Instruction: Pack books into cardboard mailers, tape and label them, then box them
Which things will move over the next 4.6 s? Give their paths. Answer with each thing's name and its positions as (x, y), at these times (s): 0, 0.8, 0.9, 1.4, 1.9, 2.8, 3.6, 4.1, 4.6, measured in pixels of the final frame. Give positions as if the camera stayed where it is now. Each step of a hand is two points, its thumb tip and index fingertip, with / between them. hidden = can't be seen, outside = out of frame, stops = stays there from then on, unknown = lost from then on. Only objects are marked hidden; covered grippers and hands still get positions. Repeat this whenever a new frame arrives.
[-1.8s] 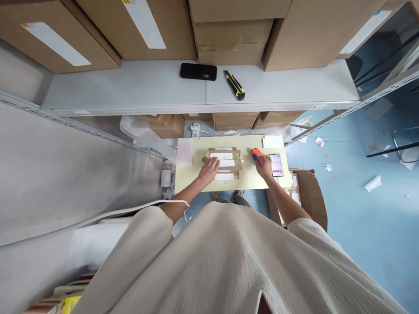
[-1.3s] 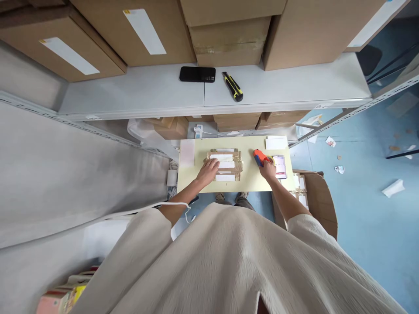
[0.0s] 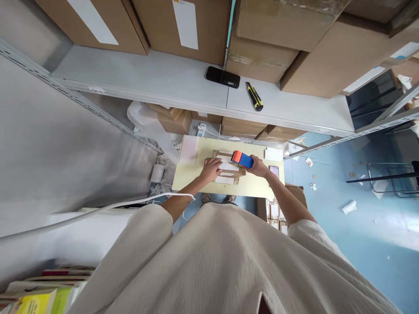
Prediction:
orange and blue tape dispenser: (242, 160) (245, 162) (243, 161) (233, 162) (233, 160) (232, 159) (232, 160) (248, 162) (269, 168)
left hand: (219, 169)/(224, 165) (233, 157)/(228, 152) (230, 158)/(225, 150) (213, 160)/(207, 153) (202, 159)/(196, 153) (211, 163)/(209, 157) (222, 171)/(224, 152) stops
right hand: (245, 170)/(247, 161) (247, 170)/(248, 163) (246, 171)/(247, 163) (240, 171)/(239, 162) (242, 168)/(242, 161) (240, 168)/(240, 161) (240, 168)/(240, 161) (259, 170)/(256, 164) (280, 177)/(276, 171)

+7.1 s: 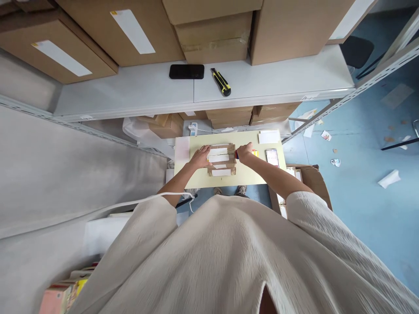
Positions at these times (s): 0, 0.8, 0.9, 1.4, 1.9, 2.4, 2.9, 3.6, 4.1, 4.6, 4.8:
small cardboard mailer box: (221, 160) (221, 159) (221, 159) (220, 160) (219, 154) (219, 150) (220, 156) (217, 144) (217, 150) stops
orange and blue tape dispenser: (244, 154) (253, 150) (253, 150) (256, 153) stops
left hand: (214, 166)/(213, 147) (213, 166)/(213, 148) (213, 166)/(213, 148) (209, 158)/(203, 145) (206, 156)/(204, 144) (205, 163)/(202, 162) (204, 162)/(201, 158) (201, 145)/(191, 140) (198, 151)/(194, 144) (214, 156)/(214, 143) (213, 164)/(212, 143)
right hand: (244, 162)/(242, 157) (254, 155)/(257, 154) (253, 156)/(256, 155) (240, 152)/(242, 151) (230, 149)/(234, 145) (233, 157)/(238, 154) (233, 164)/(236, 158) (234, 142)/(238, 140) (234, 147)/(237, 145) (223, 154)/(220, 153) (227, 155)/(228, 151)

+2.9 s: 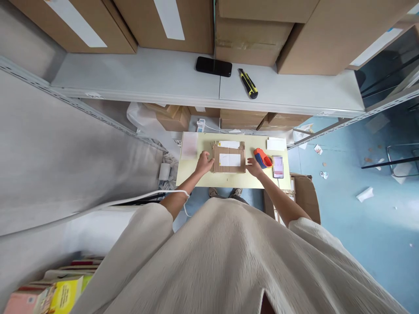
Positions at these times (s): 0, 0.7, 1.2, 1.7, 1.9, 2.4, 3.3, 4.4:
small cardboard mailer box: (229, 156) (230, 144) (230, 150) (229, 150) (231, 151) (230, 153) stops
left hand: (213, 160)/(210, 155) (214, 142)/(202, 136) (211, 148)/(207, 140) (226, 155)/(226, 142) (224, 163)/(224, 142) (225, 169)/(225, 145) (184, 149)/(178, 145) (191, 153)/(188, 149)
right hand: (242, 166)/(245, 160) (249, 144)/(250, 142) (248, 149)/(249, 147) (236, 155)/(231, 153) (239, 156)/(239, 152) (239, 167)/(235, 145) (237, 167)/(238, 144) (238, 168)/(239, 143)

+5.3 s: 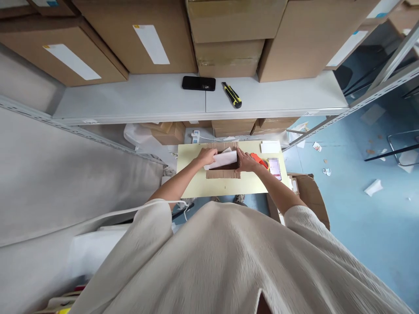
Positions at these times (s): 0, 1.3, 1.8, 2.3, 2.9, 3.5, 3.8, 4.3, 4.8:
orange and blue tape dispenser: (259, 161) (259, 161) (259, 161) (259, 161) (259, 161) (257, 161) (257, 160) (248, 149) hidden
left hand: (214, 161)/(216, 157) (214, 167)/(213, 159) (212, 164)/(209, 148) (213, 164)/(216, 150) (211, 168)/(217, 160) stops
right hand: (235, 172)/(234, 147) (237, 154)/(235, 158) (236, 156)/(240, 140) (235, 160)/(230, 149) (233, 171)/(232, 159) (256, 168)/(257, 163) (256, 166)/(256, 163) (255, 148)/(255, 152) unknown

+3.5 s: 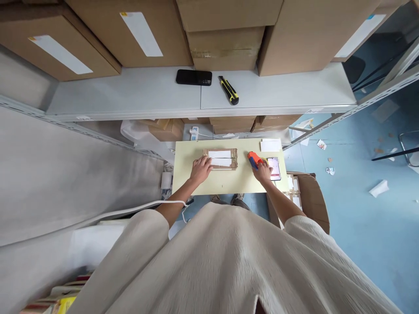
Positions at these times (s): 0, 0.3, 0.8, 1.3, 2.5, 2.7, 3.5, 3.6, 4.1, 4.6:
orange and blue tape dispenser: (256, 160) (256, 159) (245, 149) hidden (240, 153) (241, 153) (236, 153) (236, 153) (231, 153) (225, 153)
left hand: (211, 167)/(213, 160) (211, 167)/(213, 159) (211, 166)/(214, 159) (212, 167)/(215, 160) (230, 150)/(234, 144) (232, 151)/(236, 144) (224, 150)/(224, 140) (222, 149)/(220, 141) (217, 151)/(211, 144) (212, 150)/(205, 145)
right hand: (255, 167)/(256, 162) (255, 166)/(255, 162) (253, 148)/(253, 152) unknown

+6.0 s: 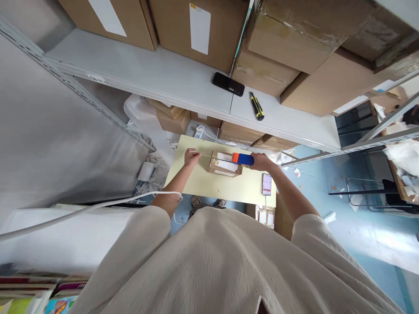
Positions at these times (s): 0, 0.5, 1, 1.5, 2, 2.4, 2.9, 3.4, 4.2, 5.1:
orange and blue tape dispenser: (243, 159) (243, 161) (244, 161) (243, 162) (244, 163) (262, 170) (263, 171) (250, 172) (247, 171) (252, 178)
left hand: (201, 155)/(195, 151) (208, 161)/(204, 156) (209, 160)/(210, 156) (224, 171)/(226, 154) (222, 170)/(221, 153) stops
right hand: (251, 168)/(250, 162) (251, 170)/(250, 164) (251, 169)/(251, 164) (251, 170)/(249, 164) (252, 172)/(251, 166) (271, 178)/(269, 172) (272, 179)/(269, 173) (257, 179)/(255, 173) (250, 177)/(248, 170) (248, 177)/(254, 180)

